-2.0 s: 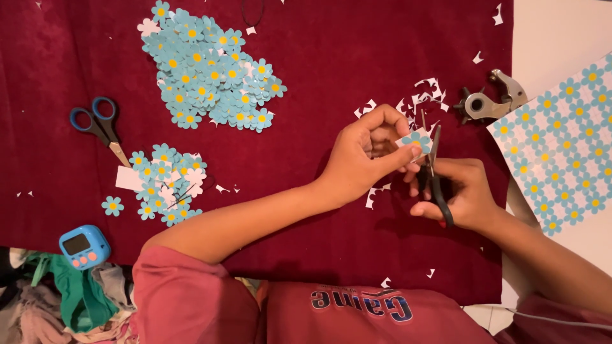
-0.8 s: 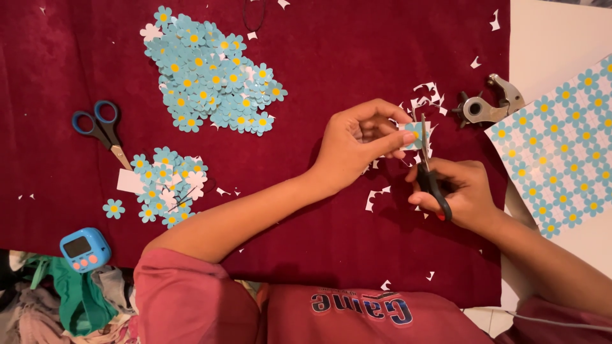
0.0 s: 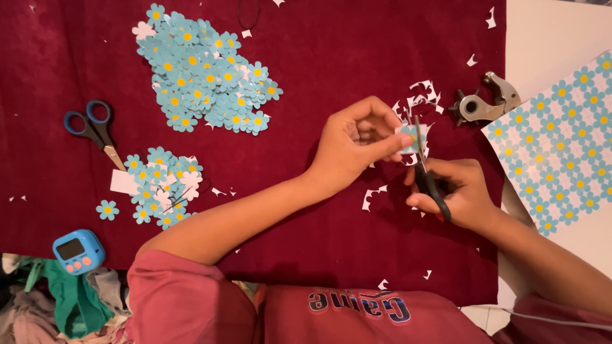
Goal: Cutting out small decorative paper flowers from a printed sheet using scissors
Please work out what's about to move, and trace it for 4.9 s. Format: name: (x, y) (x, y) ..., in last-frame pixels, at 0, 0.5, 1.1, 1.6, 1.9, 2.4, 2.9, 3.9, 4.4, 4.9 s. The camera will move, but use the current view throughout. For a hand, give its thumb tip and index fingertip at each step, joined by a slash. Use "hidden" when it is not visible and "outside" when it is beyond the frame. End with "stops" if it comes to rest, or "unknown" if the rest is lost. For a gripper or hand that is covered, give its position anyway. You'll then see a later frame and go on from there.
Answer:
small blue paper flower: (412, 139) (419, 153) (422, 164) (423, 164) (422, 160) (416, 152) (416, 159) (404, 147) (408, 140) (408, 140)
left hand: (409, 139)/(403, 123) (415, 153)/(410, 148) (422, 173)/(411, 183) (423, 175)/(408, 186) (423, 170)/(411, 181) (409, 151)/(414, 157) (410, 157)/(412, 164) (404, 135)/(401, 143) (403, 140)/(399, 122) (405, 136)/(403, 126)
right hand: (404, 198)/(410, 188) (404, 203)/(414, 195) (403, 207)/(409, 204) (401, 209)/(411, 205) (400, 205)/(413, 203) (407, 197)/(407, 191) (402, 204)/(411, 199) stops

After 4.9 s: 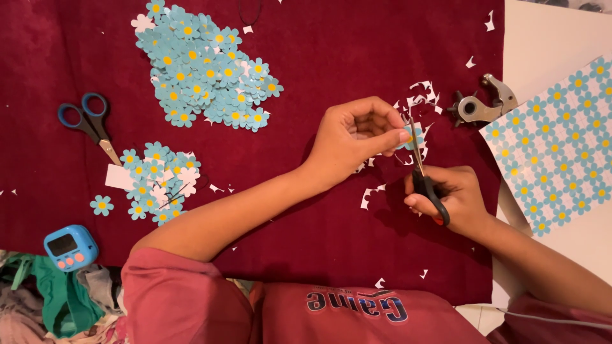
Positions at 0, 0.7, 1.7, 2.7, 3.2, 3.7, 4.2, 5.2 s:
small blue paper flower: (410, 138) (409, 139) (411, 137) (413, 144) (415, 158) (420, 157) (423, 161) (413, 154)
left hand: (407, 134)/(405, 124) (407, 136)/(403, 124) (406, 134)/(403, 125) (409, 143)/(406, 118) (410, 148)/(411, 142) (410, 152)/(412, 148) (414, 160)/(413, 155) (407, 148)/(408, 138)
right hand: (401, 197)/(406, 198) (399, 197)/(404, 196) (404, 203)/(405, 192) (405, 203)/(406, 192) (411, 212)/(404, 197) (406, 201)/(410, 201) (400, 204)/(413, 202) (408, 198)/(407, 192)

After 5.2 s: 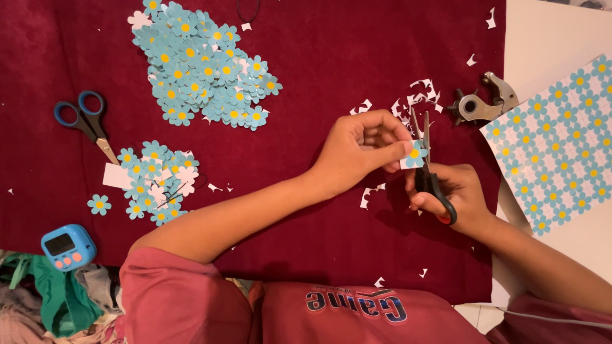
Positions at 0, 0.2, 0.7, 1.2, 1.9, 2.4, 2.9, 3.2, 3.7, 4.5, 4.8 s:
small blue paper flower: (413, 154) (412, 153) (410, 148) (408, 140) stops
left hand: (407, 147)/(409, 138) (407, 146)/(410, 137) (408, 146)/(408, 129) (404, 132)/(405, 118) (408, 145)/(412, 121) (405, 144)/(405, 116) (405, 144)/(406, 121) (404, 137)/(401, 115) (401, 131)/(393, 112) (404, 128)/(386, 115) (404, 128)/(386, 117)

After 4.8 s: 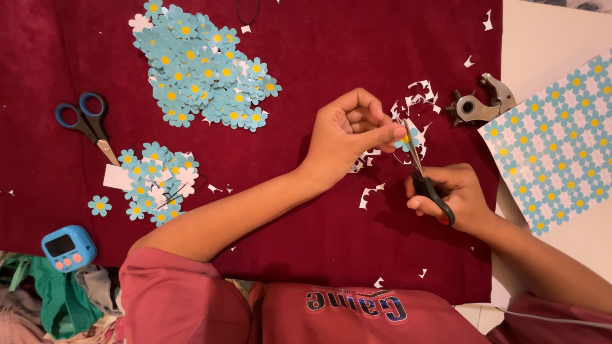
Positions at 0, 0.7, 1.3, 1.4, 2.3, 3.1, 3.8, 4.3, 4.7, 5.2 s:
small blue paper flower: (407, 139) (409, 143) (411, 140) (411, 142) (419, 149) (420, 154) (419, 149) (412, 151) (408, 150) (409, 146)
left hand: (402, 128)/(384, 118) (405, 137)/(390, 126) (403, 137)/(396, 119) (406, 143)/(400, 124) (409, 153)/(406, 137) (410, 157)/(408, 143) (407, 153)/(407, 136) (401, 151)/(410, 135) (399, 148)/(409, 133) (404, 145)/(406, 125)
right hand: (403, 200)/(407, 199) (405, 204)/(407, 195) (406, 205)/(405, 194) (407, 200)/(405, 190) (420, 211)/(407, 197) (411, 207)/(405, 193) (409, 198)/(408, 194) (410, 204)/(406, 192) (407, 201)/(406, 194) (407, 197)/(409, 194)

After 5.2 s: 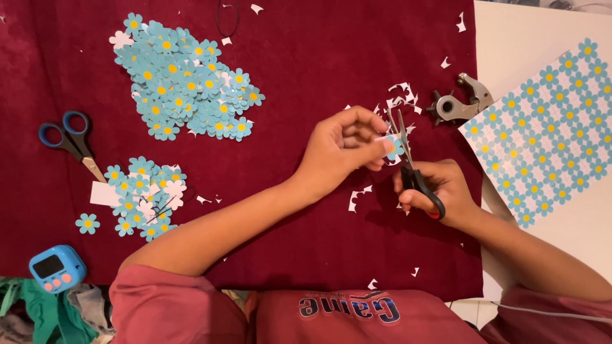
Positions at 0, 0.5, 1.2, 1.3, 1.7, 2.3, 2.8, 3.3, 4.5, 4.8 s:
left hand: (386, 146)/(387, 128) (381, 141)/(379, 125) (383, 144)/(376, 122) (383, 139)/(374, 119) (383, 134)/(371, 115) (385, 132)/(361, 116) (387, 147)/(381, 133) (389, 154)/(386, 150) (391, 159)/(390, 155) (388, 155)/(386, 145)

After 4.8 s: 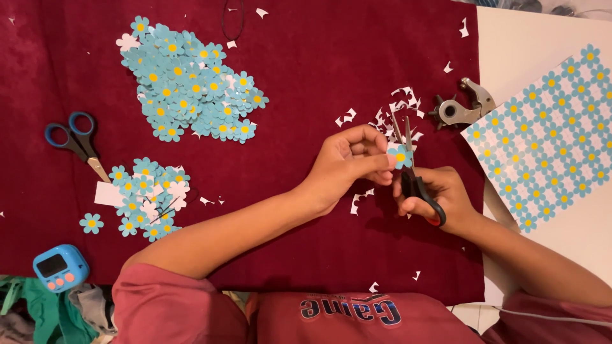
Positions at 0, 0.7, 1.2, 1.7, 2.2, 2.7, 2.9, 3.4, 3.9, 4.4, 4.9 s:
small blue paper flower: (400, 157) (393, 155) (391, 154) (394, 153) (393, 150) (392, 145) (391, 146) (392, 151) (400, 154) (401, 158) (400, 159)
left hand: (390, 160)/(388, 149) (385, 151)/(389, 137) (388, 149)/(392, 135) (392, 154)/(388, 141) (389, 149)/(388, 135) (388, 139)/(377, 130) (387, 140)/(374, 131) (389, 145)/(371, 137) (395, 156)/(392, 142) (395, 160)/(392, 151) (393, 160)/(392, 149)

